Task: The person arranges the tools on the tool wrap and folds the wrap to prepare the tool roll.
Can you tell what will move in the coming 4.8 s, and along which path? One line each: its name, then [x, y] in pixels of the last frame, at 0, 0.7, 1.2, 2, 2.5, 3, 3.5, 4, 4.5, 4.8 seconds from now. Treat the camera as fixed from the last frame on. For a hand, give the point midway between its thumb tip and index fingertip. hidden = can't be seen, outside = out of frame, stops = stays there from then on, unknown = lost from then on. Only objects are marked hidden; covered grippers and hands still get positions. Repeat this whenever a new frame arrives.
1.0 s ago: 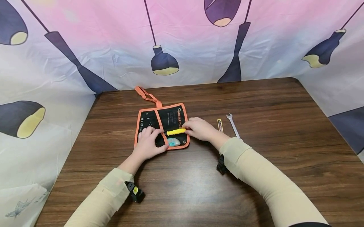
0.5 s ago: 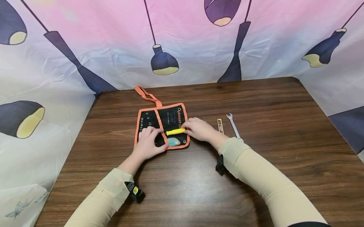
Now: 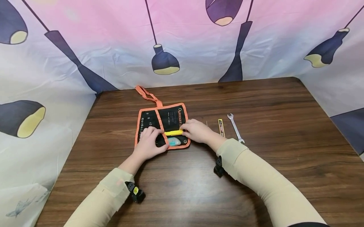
right hand: [177, 132] [175, 133] [170, 134] [168, 134] [167, 134] [164, 134] [165, 135] [168, 135] stops

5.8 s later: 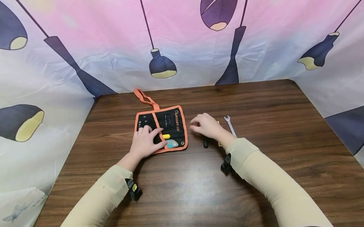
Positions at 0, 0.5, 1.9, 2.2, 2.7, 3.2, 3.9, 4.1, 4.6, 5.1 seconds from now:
silver open-end wrench: [233, 130] hidden [233, 131] [234, 129] [235, 128] [235, 129] [235, 128] [235, 126] [237, 123] [237, 120]
right hand: [186, 126] [198, 123] [229, 134] [233, 133] [234, 134] [233, 134] [234, 131] [236, 130] [236, 124] [234, 121]

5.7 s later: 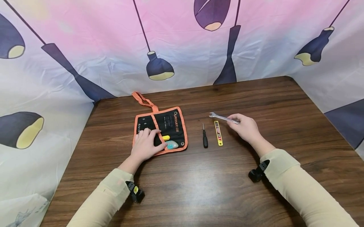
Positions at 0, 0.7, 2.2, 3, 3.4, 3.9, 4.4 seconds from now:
silver open-end wrench: [225, 119] [203, 124] [179, 129] [172, 130] stops
right hand: [224, 120] [202, 125] [177, 128] [170, 130] [168, 130] [165, 131] [168, 131]

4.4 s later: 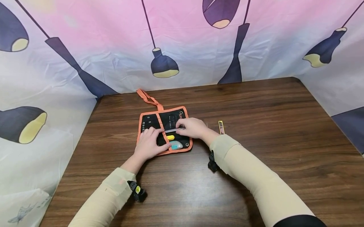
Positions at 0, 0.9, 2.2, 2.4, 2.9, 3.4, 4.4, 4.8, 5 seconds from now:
right hand: [172, 130] [185, 130] [175, 131] [176, 131] [177, 131] [171, 132] [168, 133] [171, 131] [176, 129]

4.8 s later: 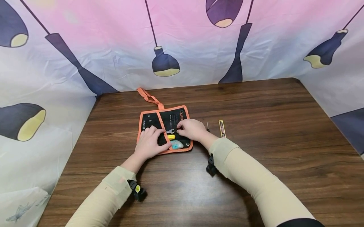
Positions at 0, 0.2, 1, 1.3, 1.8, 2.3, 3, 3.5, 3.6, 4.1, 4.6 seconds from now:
yellow blade case: [222, 130] [222, 130] [222, 130] [222, 130] [222, 130] [222, 130] [226, 134] [226, 135] [225, 135] [227, 135] [229, 133]
right hand: [172, 130] [176, 128] [196, 123] [202, 122] [211, 124] [217, 125] [219, 129] [219, 132] [218, 132] [219, 133] [222, 132]

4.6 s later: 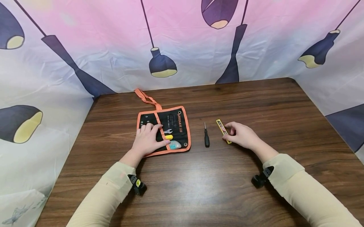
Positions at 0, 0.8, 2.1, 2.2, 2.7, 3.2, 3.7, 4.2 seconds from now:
yellow blade case: [224, 131] [226, 128] [215, 122] [212, 122] [197, 125] [188, 127] [183, 123] [178, 123]
right hand: [220, 132] [225, 132] [215, 125] [213, 125] [198, 127] [189, 129] [183, 123] [179, 122]

